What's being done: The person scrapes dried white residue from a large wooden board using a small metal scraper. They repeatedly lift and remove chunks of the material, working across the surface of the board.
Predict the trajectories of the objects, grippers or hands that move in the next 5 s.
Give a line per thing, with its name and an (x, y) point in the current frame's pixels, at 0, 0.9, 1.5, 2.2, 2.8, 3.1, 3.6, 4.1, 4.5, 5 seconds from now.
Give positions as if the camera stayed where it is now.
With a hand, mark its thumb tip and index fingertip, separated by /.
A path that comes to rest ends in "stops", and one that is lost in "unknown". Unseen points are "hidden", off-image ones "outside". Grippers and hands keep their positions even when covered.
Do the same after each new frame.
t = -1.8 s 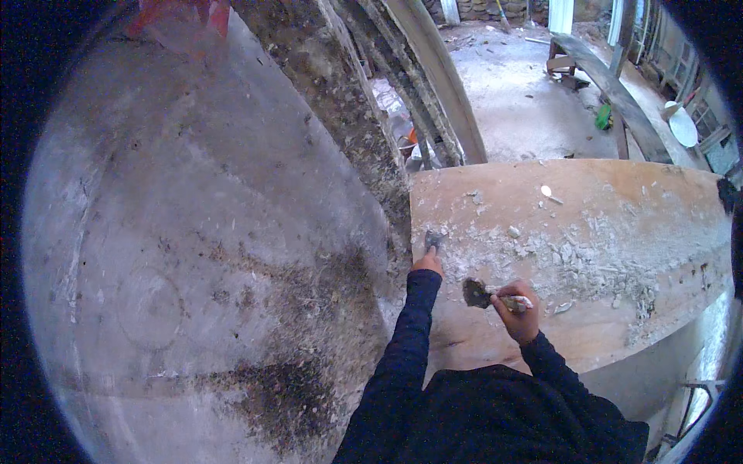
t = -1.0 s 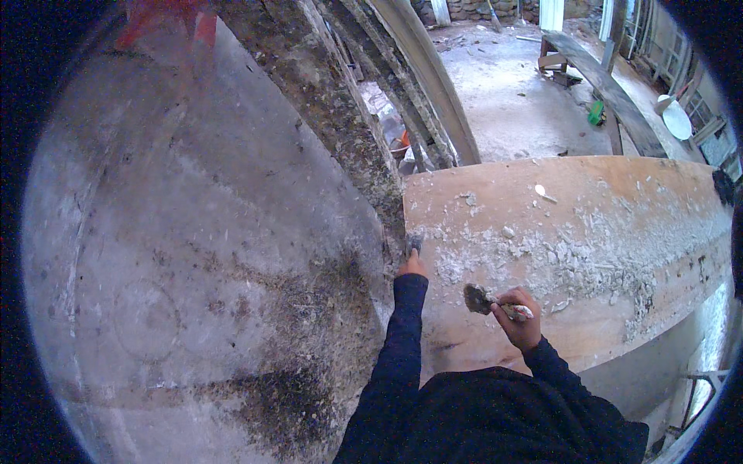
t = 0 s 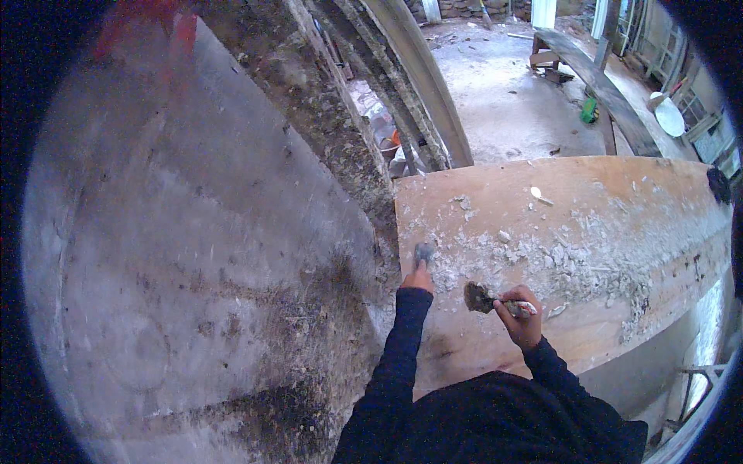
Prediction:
small metal scraper: (423, 258) (426, 256) (406, 313) (398, 303) (404, 264) (406, 278) (405, 253) (404, 232) (404, 210) (401, 200)
worn paintbrush: (495, 302) (474, 272) (477, 215) (449, 241) (543, 266) (528, 271) (527, 277) (522, 272) stops
left hand: (427, 274)/(421, 264) (429, 273)/(423, 261) (409, 332)/(397, 314) (399, 321)/(384, 305) (408, 281)/(402, 272) (407, 287)/(403, 277) (407, 267)/(402, 259) (406, 244)/(401, 238) (407, 222)/(402, 216) (406, 209)/(402, 206)
right hand: (497, 305)/(504, 302) (477, 274)/(485, 271) (479, 209)/(484, 209) (445, 238)/(453, 236) (547, 263)/(552, 266) (533, 267)/(539, 271) (531, 274)/(538, 276) (526, 272)/(533, 274) stops

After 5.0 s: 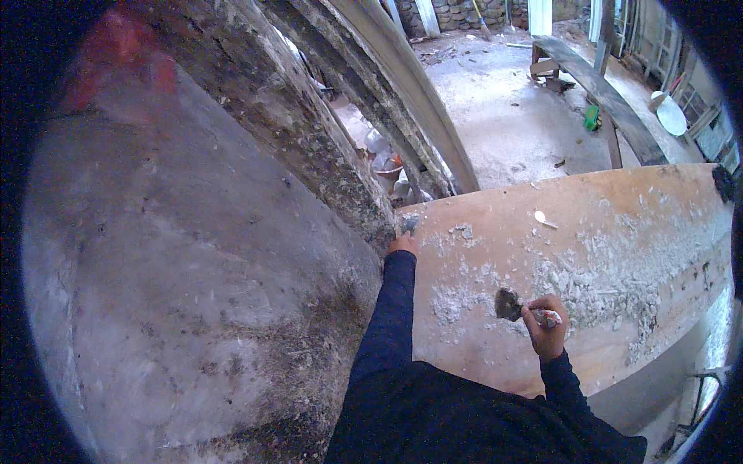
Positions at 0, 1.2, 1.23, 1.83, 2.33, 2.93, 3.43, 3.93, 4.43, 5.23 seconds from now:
small metal scraper: (407, 227) (430, 275) (427, 283) (424, 275) (410, 291) (407, 288) (407, 279) (407, 246) (411, 249) (402, 230)
worn paintbrush: (522, 310) (529, 316) (529, 317) (526, 315) (512, 317) (510, 321) (508, 323) (507, 323) (520, 318) (518, 316)
left hand: (412, 237)/(408, 233) (431, 288)/(426, 280) (431, 298)/(425, 289) (426, 288)/(422, 279) (413, 309)/(409, 297) (409, 305)/(405, 293) (408, 298)/(405, 288) (409, 260)/(405, 251) (416, 264)/(410, 255) (409, 240)/(403, 232)
right hand: (527, 309)/(534, 310) (533, 316)/(539, 317) (534, 316)/(541, 317) (530, 315)/(536, 316) (517, 317)/(524, 316) (515, 322)/(523, 321) (512, 324)/(520, 322) (510, 323)/(518, 322) (523, 320)/(531, 319) (521, 317)/(528, 316)

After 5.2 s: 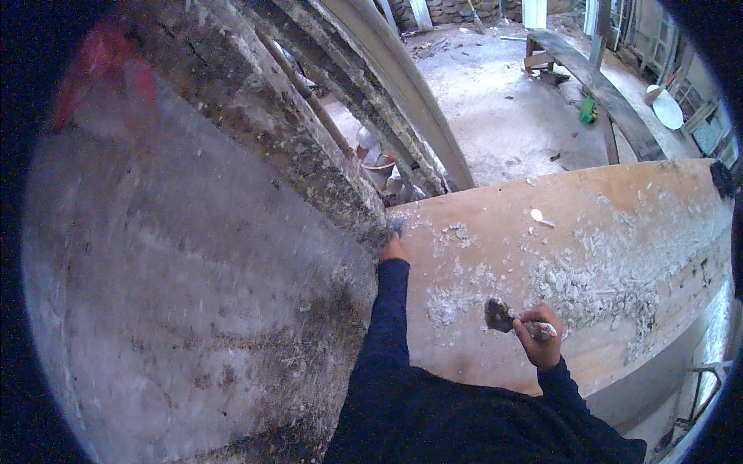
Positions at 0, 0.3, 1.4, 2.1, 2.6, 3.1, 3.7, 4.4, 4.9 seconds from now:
small metal scraper: (395, 229) (387, 228) (395, 236) (399, 233) (392, 218) (400, 310) (393, 349) (408, 318) (384, 344)
worn paintbrush: (514, 320) (512, 318) (511, 323) (510, 324) (505, 320) (415, 208) (514, 239) (500, 232) (423, 316)
left hand: (402, 240)/(395, 231) (401, 239)/(394, 231) (403, 249)/(397, 240) (404, 246)/(399, 239) (397, 231)/(392, 225) (401, 330)/(394, 319) (397, 372)/(386, 357) (405, 340)/(399, 323) (386, 361)/(375, 345)
right hand: (517, 322)/(525, 320) (519, 318)/(527, 318) (514, 323)/(522, 323) (512, 324)/(520, 324) (507, 319)/(515, 319) (412, 206)/(423, 207) (516, 233)/(523, 235) (498, 226)/(507, 225) (425, 316)/(431, 312)

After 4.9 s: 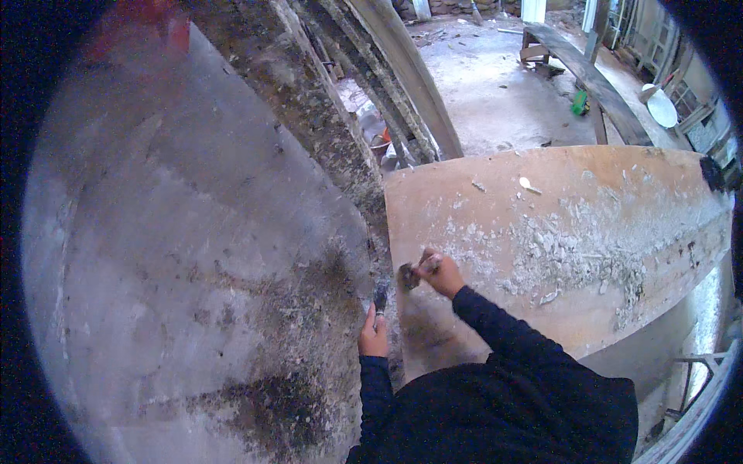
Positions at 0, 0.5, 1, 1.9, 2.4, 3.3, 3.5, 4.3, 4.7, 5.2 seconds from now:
small metal scraper: (380, 300) (386, 326) (392, 350) (442, 352) (397, 332) (405, 343) (403, 335) (428, 297) (433, 285) (445, 279)
worn paintbrush: (418, 270) (465, 285) (529, 271) (513, 316) (553, 291) stops
left hand: (381, 316)/(371, 302) (386, 344)/(376, 330) (396, 373)/(383, 358) (446, 372)/(435, 359) (407, 347)/(396, 338) (411, 358)/(403, 349) (408, 351)/(401, 340) (430, 315)/(425, 303) (436, 302)/(429, 290) (445, 295)/(440, 283)
right hand: (419, 270)/(426, 267) (464, 286)/(470, 284) (522, 266)/(530, 262) (513, 315)/(520, 311) (553, 288)/(558, 288) (557, 286)/(562, 284) stops

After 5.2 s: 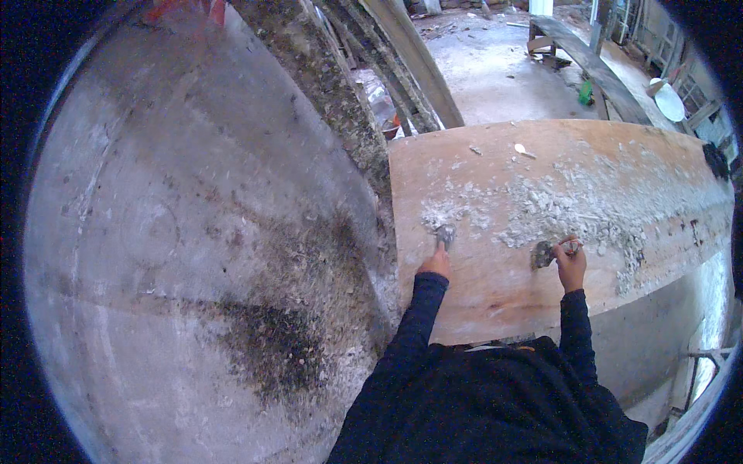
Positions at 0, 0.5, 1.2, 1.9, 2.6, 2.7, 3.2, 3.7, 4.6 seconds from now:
small metal scraper: (443, 238) (426, 249) (430, 231) (436, 249) (436, 226) (438, 234) (444, 216) (450, 232) (450, 248)
left hand: (444, 253)/(439, 242) (429, 268)/(424, 257) (430, 246)/(426, 238) (436, 266)/(432, 255) (438, 241)/(433, 229) (438, 251)/(434, 241) (447, 230)/(442, 218) (452, 249)/(446, 236) (452, 265)/(446, 250)

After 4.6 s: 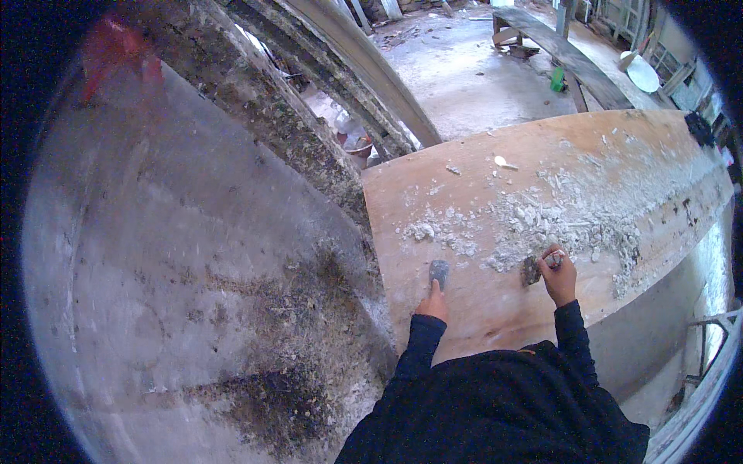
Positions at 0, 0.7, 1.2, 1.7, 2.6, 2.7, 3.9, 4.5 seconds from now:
small metal scraper: (438, 276) (427, 242) (431, 252) (377, 294) (385, 325) (385, 328) (410, 300) (407, 320)
worn paintbrush: (542, 266) (540, 264) (543, 265) (434, 309) (461, 246) (472, 243) (493, 276) (422, 280)
left hand: (442, 293)/(434, 278) (432, 258)/(424, 242) (435, 270)/(427, 257) (382, 308)/(375, 296) (387, 339)/(375, 326) (388, 341)/(376, 328) (414, 316)/(409, 303) (406, 336)/(395, 320)
right hand: (542, 259)/(548, 257) (538, 259)/(545, 254) (540, 260)/(547, 257) (442, 303)/(444, 294) (455, 245)/(462, 246) (473, 238)/(480, 240) (494, 273)/(501, 273) (421, 277)/(428, 273)

